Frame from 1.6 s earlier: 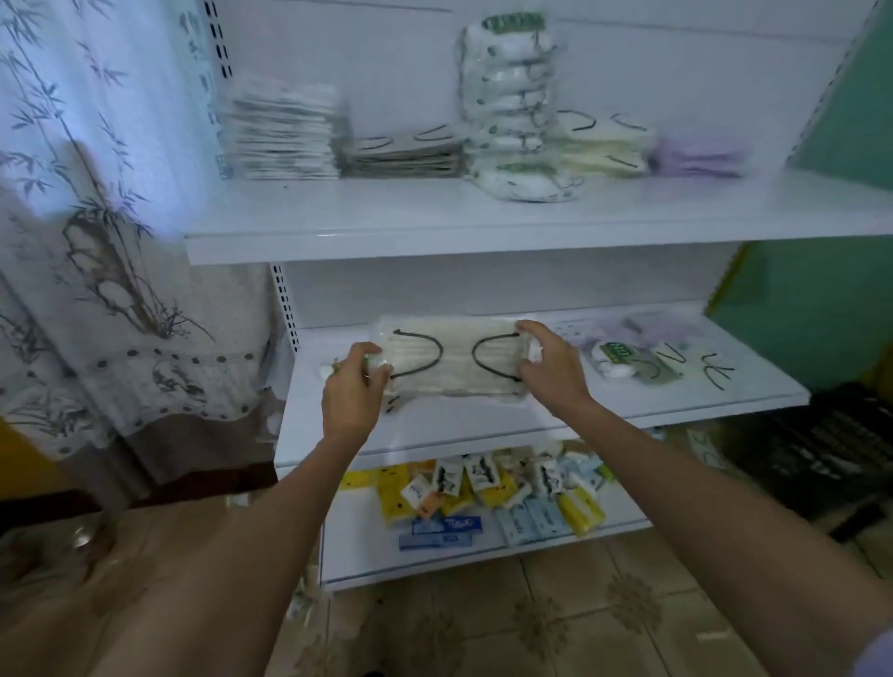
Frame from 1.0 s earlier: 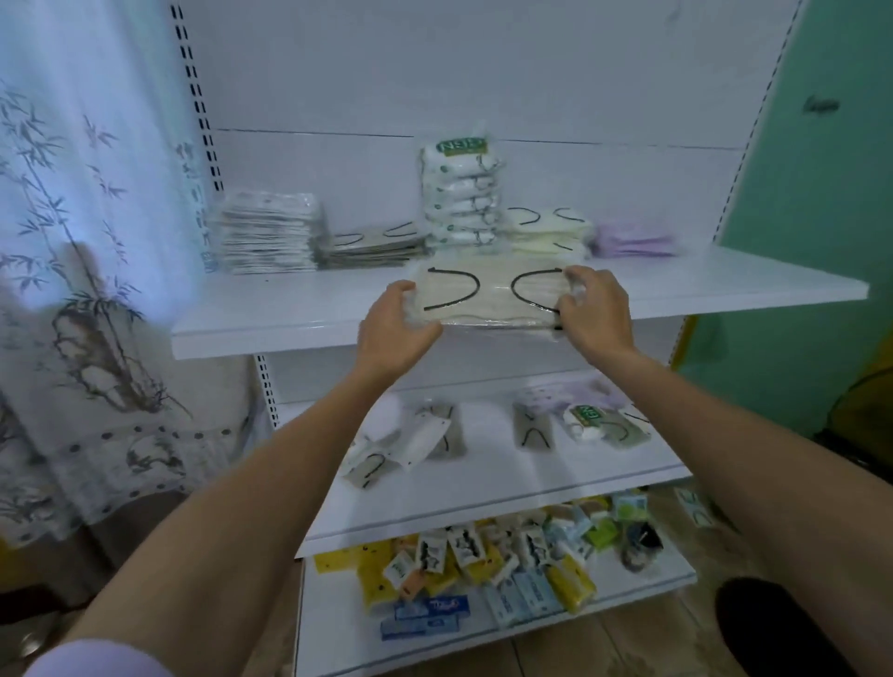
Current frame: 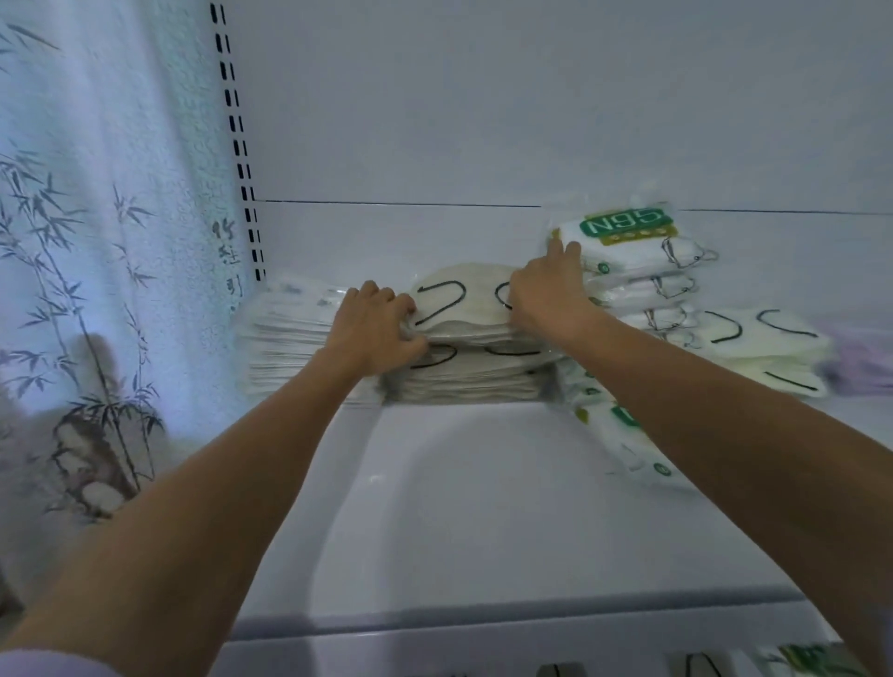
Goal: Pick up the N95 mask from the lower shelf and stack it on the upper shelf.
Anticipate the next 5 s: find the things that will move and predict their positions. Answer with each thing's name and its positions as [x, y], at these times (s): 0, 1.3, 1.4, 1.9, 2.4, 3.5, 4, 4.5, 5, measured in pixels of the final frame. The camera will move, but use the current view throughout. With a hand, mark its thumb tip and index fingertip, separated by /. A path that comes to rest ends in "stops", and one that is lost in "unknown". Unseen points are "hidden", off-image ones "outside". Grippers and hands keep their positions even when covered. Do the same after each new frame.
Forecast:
beige masks with black loops: [465, 300] [471, 342] stops
left hand: [426, 333]/[411, 307] [511, 583]/[489, 513] outside/[496, 640] outside outside outside outside outside outside
right hand: [525, 296]/[532, 291] [697, 499]/[677, 419] [744, 603]/[711, 501] outside outside outside/[384, 666] outside/[391, 626] outside/[416, 639] outside

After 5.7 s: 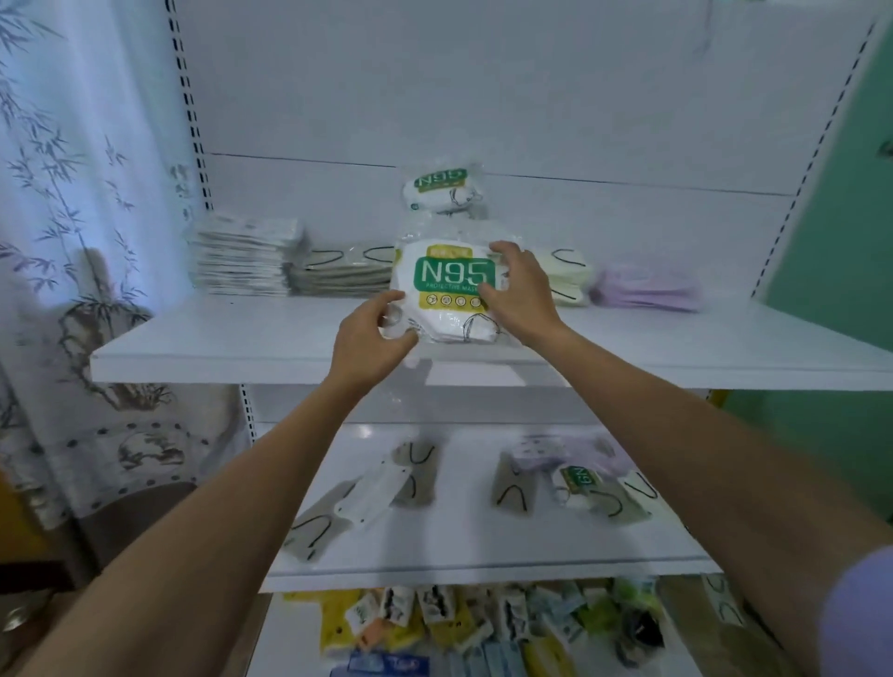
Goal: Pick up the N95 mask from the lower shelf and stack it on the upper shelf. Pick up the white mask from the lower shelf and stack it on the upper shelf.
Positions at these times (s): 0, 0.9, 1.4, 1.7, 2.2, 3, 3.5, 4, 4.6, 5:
white mask with black loops: [374, 493] [374, 493] [374, 493] [374, 493] [374, 493] [358, 507] [347, 498] [407, 573] [453, 442] [523, 353]
left hand: [415, 333]/[403, 294] [424, 307]/[419, 289] [432, 366]/[433, 342] [394, 502]/[396, 481] [345, 605]/[341, 587] [320, 572]/[319, 530] [315, 513]/[316, 504] [389, 563]/[384, 536] [405, 505]/[372, 452] [463, 366]/[453, 350]
right hand: [482, 286]/[488, 247] [478, 280]/[471, 292] [505, 340]/[510, 303] [519, 454]/[523, 418] [438, 553]/[443, 522] [356, 528]/[358, 533] [404, 506]/[408, 501] [407, 565]/[391, 527] [513, 407]/[521, 394] [602, 351]/[607, 333]

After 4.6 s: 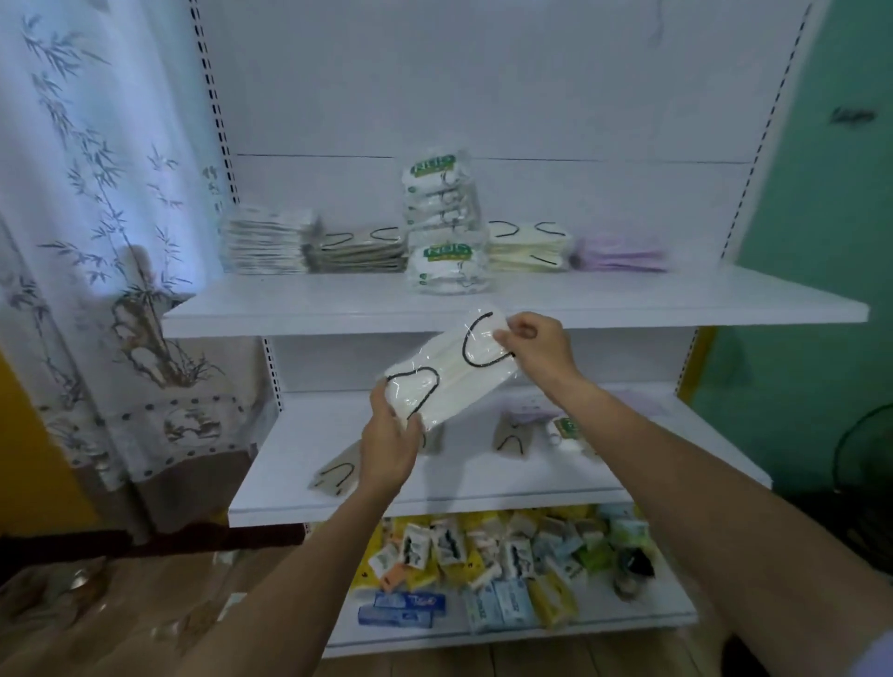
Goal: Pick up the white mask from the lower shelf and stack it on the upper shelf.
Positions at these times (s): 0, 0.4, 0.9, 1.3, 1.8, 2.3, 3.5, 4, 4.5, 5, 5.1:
white mask with black loops: [449, 368] [504, 299] [547, 237] [533, 223] [535, 226] [533, 228] [533, 228] hidden hidden hidden hidden
white mask with black loops: hidden hidden hidden hidden hidden hidden hidden [685, 431] [685, 431] [631, 441] [680, 480]
left hand: [414, 411]/[386, 375] [455, 309]/[446, 297] [504, 257]/[502, 232] [506, 232]/[496, 221] [503, 233]/[505, 213] [559, 268]/[549, 252] [644, 408]/[630, 397] [646, 454]/[631, 443] [651, 473]/[635, 461] [656, 474]/[637, 463] [659, 477]/[642, 470]
right hand: [493, 332]/[499, 323] [564, 290]/[568, 277] [587, 246]/[590, 224] [564, 217]/[568, 208] [563, 223]/[564, 213] [616, 262]/[615, 244] [725, 380]/[713, 349] [727, 440]/[720, 419] [682, 449]/[686, 434] [671, 458]/[679, 451] [669, 467]/[677, 460]

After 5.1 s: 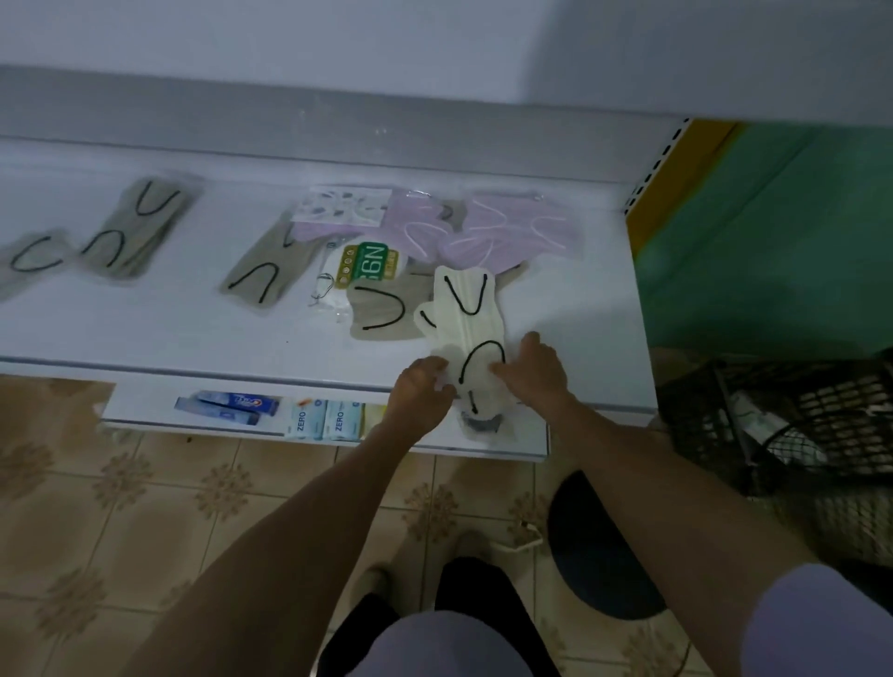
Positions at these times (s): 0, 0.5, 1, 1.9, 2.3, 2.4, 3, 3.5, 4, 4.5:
white mask with black loops: [470, 325] [439, 349] [410, 323] [461, 336] [484, 349] [484, 356] [484, 350] [426, 323] [62, 315] hidden
white mask with black loops: [481, 396] [520, 289] [514, 312] [532, 320] [454, 308] [453, 312] [477, 342] [422, 327] outside hidden
left hand: [449, 386]/[441, 362] [419, 360]/[421, 356] [373, 339]/[376, 316] [448, 313]/[445, 280] [417, 364]/[420, 342] [423, 373]/[417, 359] [413, 361]/[407, 355] [309, 351]/[319, 370] outside unknown
right hand: [488, 364]/[521, 348] [544, 333]/[545, 330] [563, 321]/[552, 323] [531, 334]/[532, 320] [563, 348]/[551, 338] [561, 351]/[551, 342] [542, 354]/[545, 349] [537, 336]/[539, 295] [302, 333]/[313, 184] unknown

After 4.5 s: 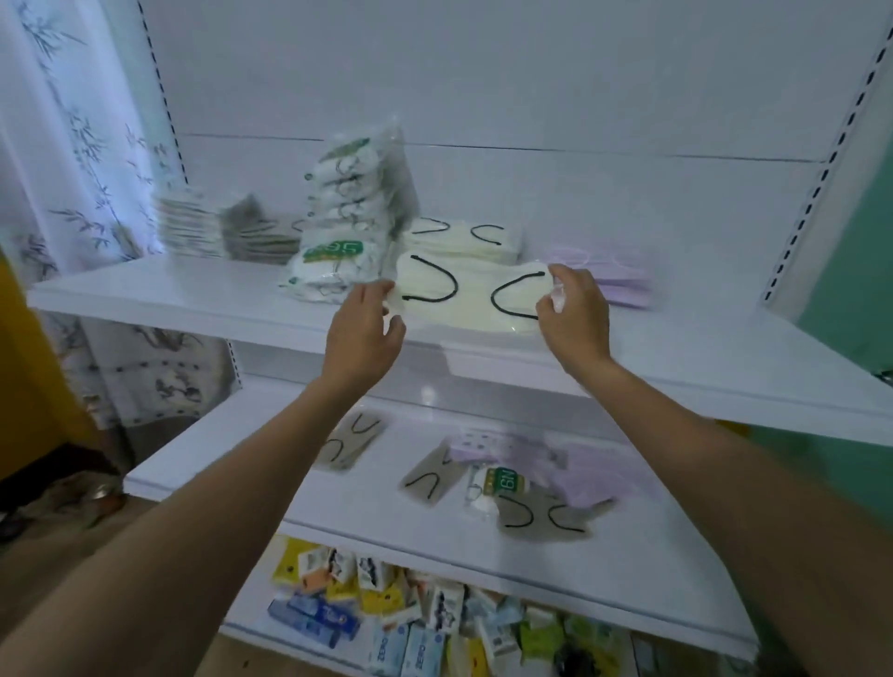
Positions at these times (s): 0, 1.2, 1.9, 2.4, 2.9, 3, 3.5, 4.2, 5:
white mask with black loops: [472, 293] [460, 229] [460, 229] hidden hidden hidden hidden hidden hidden
white mask with black loops: [472, 290] [459, 234] [459, 234] hidden hidden hidden hidden hidden hidden
grey mask with black loops: [541, 516] [541, 516] [541, 516] [541, 516] [539, 515] [538, 516] [532, 506] [536, 514] [540, 534]
left hand: [394, 313]/[387, 282] [413, 231]/[412, 212] [380, 418]/[372, 390] [439, 543]/[438, 524] [503, 517]/[485, 511] [506, 519]/[501, 524] [511, 510]/[509, 522] [498, 506]/[502, 525] [500, 523]/[493, 527]
right hand: [548, 300]/[549, 269] [505, 231]/[513, 206] [475, 419]/[463, 395] [554, 565]/[560, 536] [578, 532]/[596, 520] [580, 523]/[590, 513] [568, 499]/[565, 486] [558, 494]/[556, 494] [561, 504]/[565, 478]

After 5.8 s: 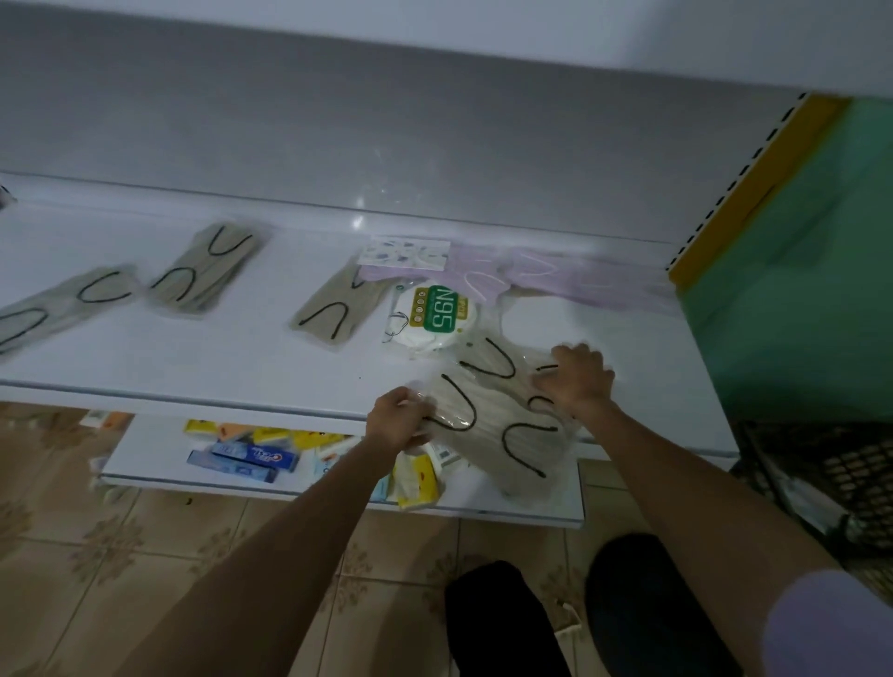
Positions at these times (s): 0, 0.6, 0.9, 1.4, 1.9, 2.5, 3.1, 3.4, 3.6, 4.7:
grey mask with black loops: [488, 430] [489, 376] [505, 390] [492, 344] [469, 367] [465, 389] [477, 359] [474, 366] [475, 387] outside
grey mask with black loops: [509, 368] [560, 391] [525, 438] [495, 347] [479, 313] [477, 334] [480, 354] [477, 322] [484, 343] hidden
left hand: [433, 405]/[425, 407] [428, 367]/[424, 372] [449, 377]/[435, 368] [438, 352]/[411, 333] [418, 361]/[402, 354] [433, 381]/[393, 349] [425, 365]/[395, 339] [432, 364]/[405, 339] [417, 387]/[405, 357] unknown
right hand: [534, 379]/[553, 361] [566, 359]/[597, 350] [547, 407]/[577, 372] [541, 351]/[556, 324] [531, 345]/[530, 330] [536, 372]/[536, 345] [529, 367]/[543, 351] [529, 353]/[536, 336] [542, 374]/[543, 367] unknown

